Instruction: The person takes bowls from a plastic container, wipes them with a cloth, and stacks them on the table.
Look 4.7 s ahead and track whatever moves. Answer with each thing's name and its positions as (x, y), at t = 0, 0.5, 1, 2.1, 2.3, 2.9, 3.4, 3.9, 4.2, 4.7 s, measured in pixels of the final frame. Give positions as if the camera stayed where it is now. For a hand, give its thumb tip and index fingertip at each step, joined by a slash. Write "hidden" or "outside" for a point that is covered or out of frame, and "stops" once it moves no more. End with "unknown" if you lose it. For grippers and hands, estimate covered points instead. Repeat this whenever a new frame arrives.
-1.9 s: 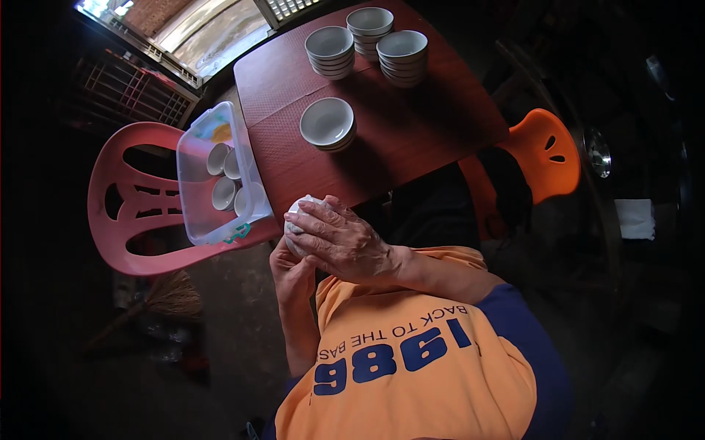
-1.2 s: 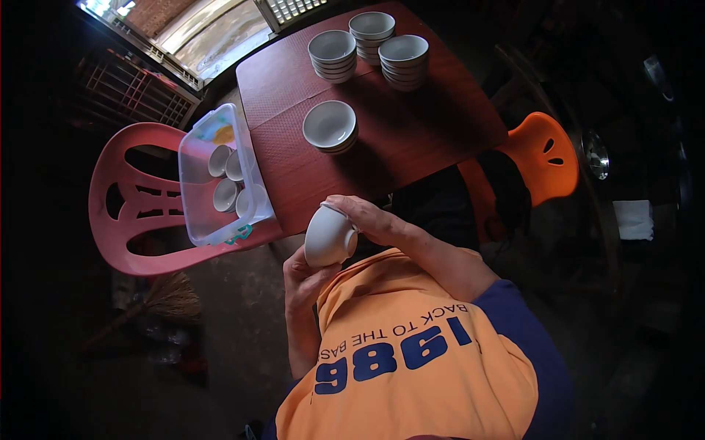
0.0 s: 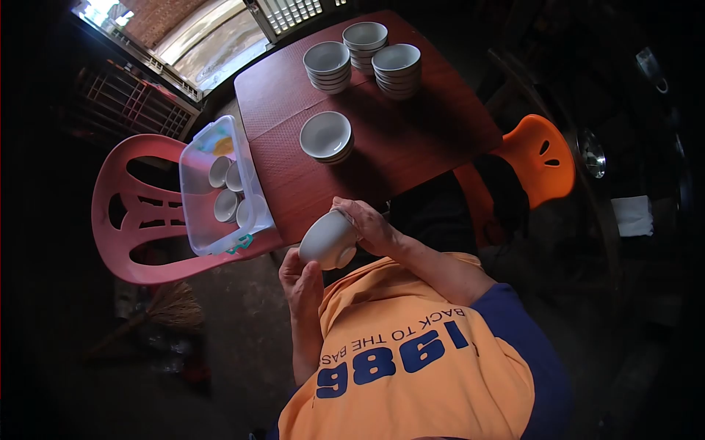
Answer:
white ceramic bowl: (328, 240) (334, 250) (313, 234) (327, 236) (328, 252) (326, 250) (329, 244) (322, 237) (316, 232) (314, 241)
white cloth: (336, 209) (314, 238) (307, 214) (338, 214) (333, 221) (317, 244) (341, 224) (350, 227) (338, 225) (315, 221)
left hand: (314, 264)/(310, 248) (329, 264)/(331, 253) (308, 243)/(313, 229) (319, 253)/(314, 240) (334, 263)/(329, 254) (337, 265)/(332, 254) (320, 262)/(317, 244) (299, 256)/(299, 233) (308, 244)/(306, 223) (319, 250)/(317, 236)
right hand: (337, 199)/(337, 223) (315, 226)/(332, 235) (314, 242)/(297, 222) (335, 204)/(334, 209) (319, 236)/(339, 235) (309, 249)/(330, 243) (327, 203)/(332, 226) (345, 190)/(331, 217) (326, 215)/(309, 202) (306, 255)/(297, 219)

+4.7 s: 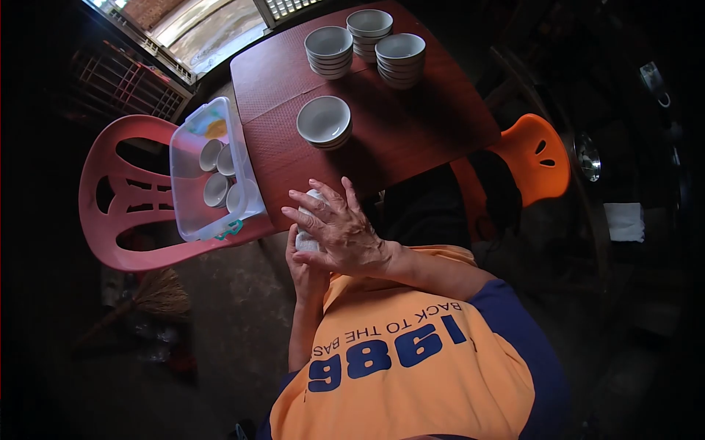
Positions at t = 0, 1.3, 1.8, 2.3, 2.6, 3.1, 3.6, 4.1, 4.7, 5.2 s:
white ceramic bowl: (310, 228) (296, 223) (308, 230) (334, 256) (311, 236) (307, 231) (304, 225) (305, 225) (301, 219) (310, 230)
white cloth: (312, 207) (325, 219) (326, 222) (331, 218) (333, 216) (338, 238) (333, 232) (331, 236) (328, 221) (312, 200)
left hand: (314, 238)/(312, 223) (272, 239)/(275, 219) (266, 234)/(287, 209) (319, 252)/(321, 214) (305, 250)/(296, 211) (305, 247)/(294, 205) (302, 242)/(286, 198) (311, 246)/(291, 201) (299, 239)/(290, 196) (304, 242)/(299, 202)
right hand: (301, 242)/(293, 204) (328, 224)/(311, 198) (323, 238)/(319, 236) (325, 227)/(295, 206) (327, 221)/(329, 216) (323, 221)/(329, 240) (319, 215)/(316, 229) (319, 220)/(311, 224) (310, 206)/(318, 214) (306, 211)/(319, 200)

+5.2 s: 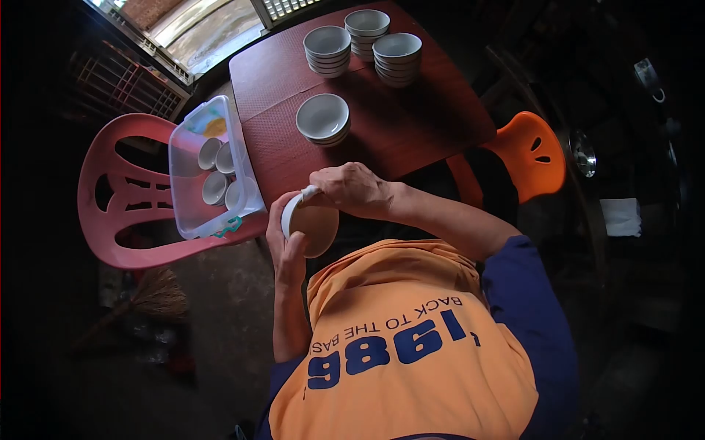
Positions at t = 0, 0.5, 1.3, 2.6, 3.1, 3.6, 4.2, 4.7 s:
white ceramic bowl: (311, 223) (314, 229) (302, 212) (296, 205) (328, 194) (324, 101) (322, 113) (321, 112)
white cloth: (312, 195) (299, 209) (316, 220) hidden (363, 220) (364, 118) (366, 123) (391, 185)
left hand: (304, 235)/(300, 196) (305, 235)/(306, 196) (284, 213)/(285, 189) (271, 216)/(279, 196) (299, 195)/(303, 173) (302, 203)/(312, 190) (215, 187)/(217, 182) (234, 166)/(232, 162)
right hand: (307, 205)/(319, 195) (309, 202)/(327, 191) (324, 240)/(312, 228) (310, 245)/(294, 233) (348, 190)/(356, 211) (355, 121)/(350, 106) (348, 123)/(356, 119) (385, 157)/(382, 174)

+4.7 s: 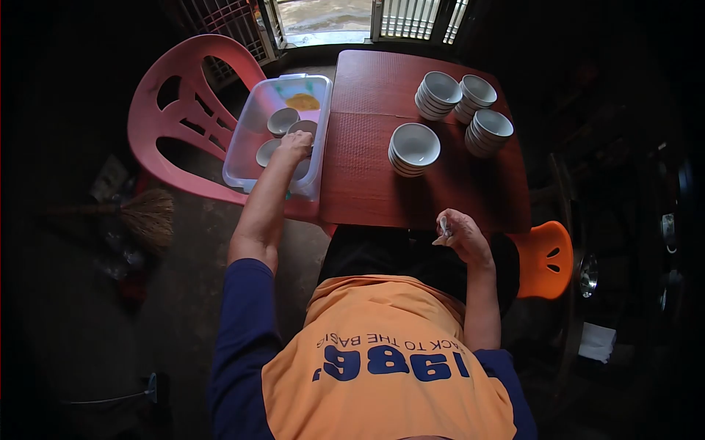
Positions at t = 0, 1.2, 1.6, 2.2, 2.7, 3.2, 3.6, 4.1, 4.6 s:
white ceramic bowl: (302, 134) (395, 224) (397, 239) (395, 231) (393, 241) (392, 231) (381, 233) (376, 229) (389, 231)
white cloth: (444, 233) (397, 198) (389, 211) (387, 213) (385, 215) (381, 218) (369, 222) (366, 219) (390, 205)
left hand: (305, 145)/(304, 141) (387, 248)/(392, 227) (388, 260)/(395, 243) (387, 261)/(393, 242) (393, 255)/(394, 238) (368, 245)/(372, 228) (359, 235)/(364, 217) (360, 234)/(363, 217) (381, 254)/(385, 230)
right hand: (452, 209)/(440, 221) (403, 203)/(387, 192) (387, 213)/(376, 201) (400, 201)/(376, 206) (386, 212)/(377, 203) (384, 291)/(373, 238) (404, 345)/(394, 313) (430, 333)/(423, 314) (396, 209)/(384, 206)

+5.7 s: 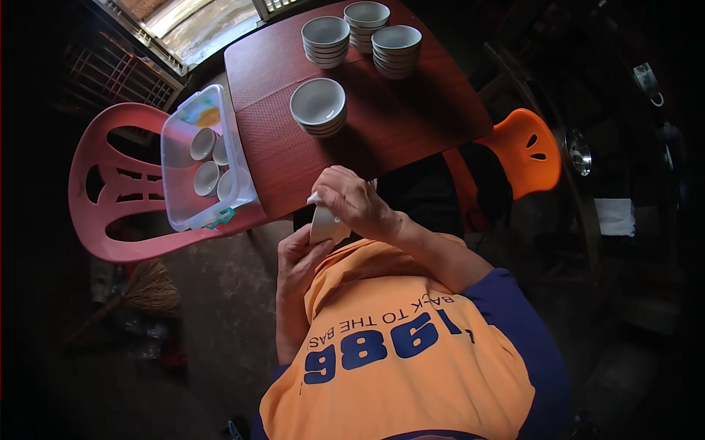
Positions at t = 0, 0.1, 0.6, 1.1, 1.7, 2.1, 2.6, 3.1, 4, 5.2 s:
white ceramic bowl: (329, 220) (331, 215) (310, 216) (313, 217) (329, 221) (318, 222) (330, 217) (323, 202) (308, 203) (332, 214)
white cloth: (315, 199) (335, 185) (297, 221) (301, 203) (317, 197) (300, 206) (307, 184) (316, 164) (321, 196) (347, 190)
left hand: (330, 243)/(332, 226) (330, 246)/(331, 228) (325, 238)/(323, 220) (324, 237)/(319, 216) (330, 248)/(331, 230) (328, 237)/(327, 219) (331, 242)/(330, 222) (325, 233)/(318, 213) (302, 223)/(295, 197) (328, 250)/(326, 227)
right hand: (317, 201)/(316, 198) (326, 182)/(323, 192) (307, 218)/(296, 200) (310, 205)/(298, 190) (318, 194)/(317, 199) (306, 205)/(308, 199) (316, 193)/(305, 196) (324, 172)/(306, 172) (325, 203)/(311, 166) (330, 182)/(328, 187)

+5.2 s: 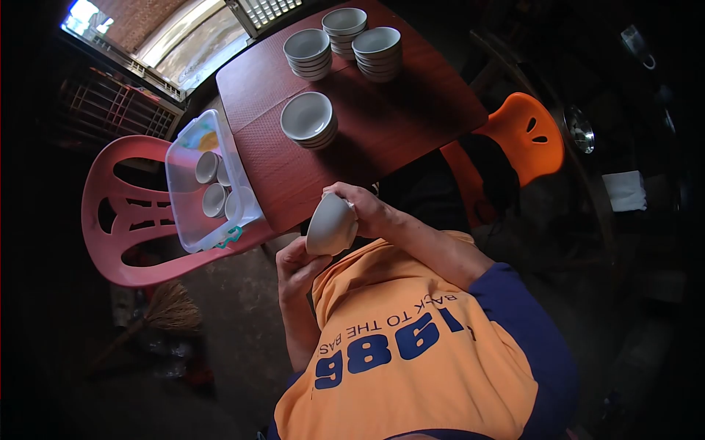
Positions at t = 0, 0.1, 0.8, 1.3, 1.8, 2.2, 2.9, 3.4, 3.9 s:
white ceramic bowl: (331, 224) (332, 219) (332, 219) (321, 215) (315, 190) (338, 182) (310, 142) (317, 191) (319, 186)
white cloth: (344, 199) (335, 188) (329, 188) (311, 180) (316, 161) (336, 154) (323, 150) (289, 169) (307, 156)
left hand: (329, 259)/(325, 237) (330, 255)/(325, 232) (335, 249)/(329, 233) (325, 235)/(317, 219) (322, 216)/(315, 201) (339, 211)/(337, 193) (283, 162)/(291, 144) (305, 199)/(306, 161) (316, 196)/(305, 158)
right hand: (326, 193)/(324, 199) (329, 185)/(326, 192) (323, 185)/(322, 196) (318, 181)/(301, 180) (320, 165)/(308, 164) (332, 157)/(338, 168) (319, 159)/(329, 153) (304, 176)/(264, 149) (313, 167)/(319, 153)

